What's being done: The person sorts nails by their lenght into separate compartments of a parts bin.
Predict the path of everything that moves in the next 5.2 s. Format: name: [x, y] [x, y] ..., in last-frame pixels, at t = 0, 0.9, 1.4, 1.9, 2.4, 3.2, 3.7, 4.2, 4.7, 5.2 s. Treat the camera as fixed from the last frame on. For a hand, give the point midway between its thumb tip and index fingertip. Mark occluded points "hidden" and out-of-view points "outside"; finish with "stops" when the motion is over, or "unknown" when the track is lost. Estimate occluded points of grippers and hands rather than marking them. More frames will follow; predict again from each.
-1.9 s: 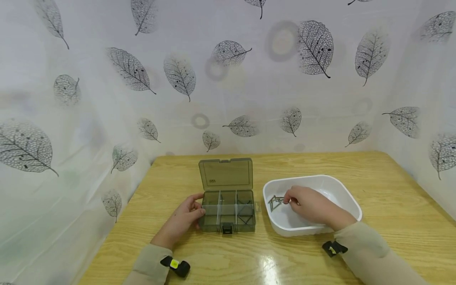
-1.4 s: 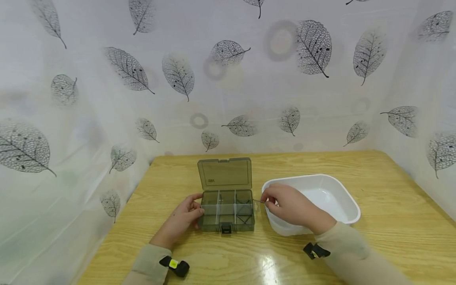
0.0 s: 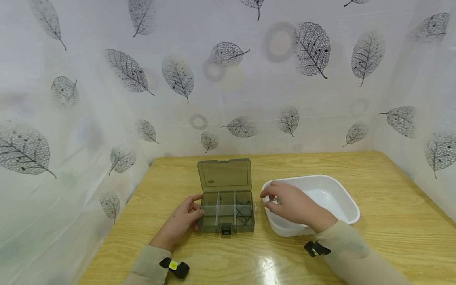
dark metal nail: hidden [288, 197] [288, 197] [295, 204] [296, 213] [272, 204] [243, 206] [229, 207] [229, 220] [229, 220]
right hand: [263, 201] [290, 201] [291, 203] [296, 208] [298, 211] [273, 204] [245, 208] [228, 210] [232, 209] [258, 204]

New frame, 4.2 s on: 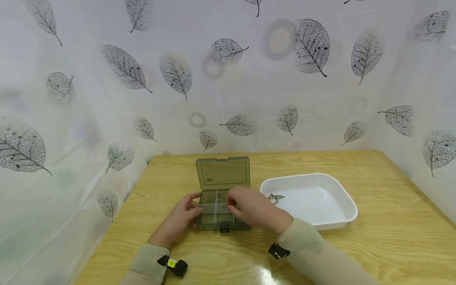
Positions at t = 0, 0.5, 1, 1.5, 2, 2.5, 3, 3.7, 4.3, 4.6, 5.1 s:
dark metal nail: [228, 206] [227, 218] stops
thin silver nail: hidden hidden hidden hidden [277, 203] [284, 213] [279, 202] [256, 200] [234, 204] [227, 208] hidden
right hand: [227, 208] [230, 207] [257, 202] [279, 201] [277, 207] [286, 211] [280, 203] [259, 201] [235, 205] [228, 208] [234, 208]

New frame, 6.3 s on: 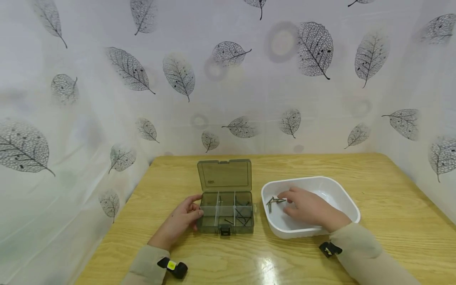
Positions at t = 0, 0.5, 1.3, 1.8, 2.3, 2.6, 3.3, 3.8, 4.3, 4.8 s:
short metal nail: [280, 201] [281, 205] [283, 210] [269, 202] [242, 199] [230, 197] hidden hidden hidden hidden
right hand: [280, 203] [284, 210] [284, 212] [268, 204] [242, 202] [230, 199] [234, 201] [252, 202] [277, 203] [281, 206]

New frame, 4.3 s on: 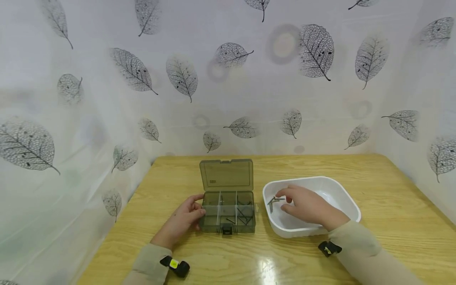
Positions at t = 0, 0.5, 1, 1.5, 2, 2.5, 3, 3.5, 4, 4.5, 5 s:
short dark nail: [281, 199] [280, 200] [289, 204] [289, 210] [283, 205] [267, 201] [239, 196] [228, 195] hidden hidden hidden
right hand: [278, 203] [283, 206] [292, 209] [292, 211] [284, 207] [266, 200] [240, 198] [228, 197] [232, 196] [248, 197] [271, 200]

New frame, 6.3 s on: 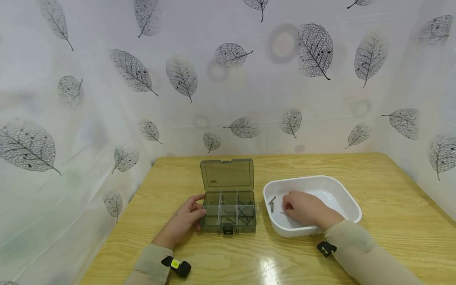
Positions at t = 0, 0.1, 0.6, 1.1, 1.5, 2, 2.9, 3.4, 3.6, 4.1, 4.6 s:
thin silver nail: [283, 212] [284, 212] [282, 204] [273, 200] [254, 198] [223, 207] hidden hidden hidden hidden hidden
right hand: [287, 212] [288, 212] [281, 205] [273, 201] [253, 199] [221, 208] [218, 209] [244, 204] [256, 203] [277, 203] [276, 210]

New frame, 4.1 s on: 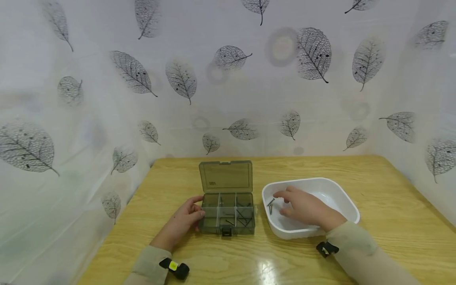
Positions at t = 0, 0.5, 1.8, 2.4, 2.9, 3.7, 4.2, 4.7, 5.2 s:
short metal nail: [271, 209] [271, 209] [279, 208] [254, 202] [231, 199] [217, 196] hidden hidden hidden
right hand: [276, 204] [275, 211] [279, 210] [255, 202] [232, 200] [215, 199] [226, 199] [243, 199] [269, 201]

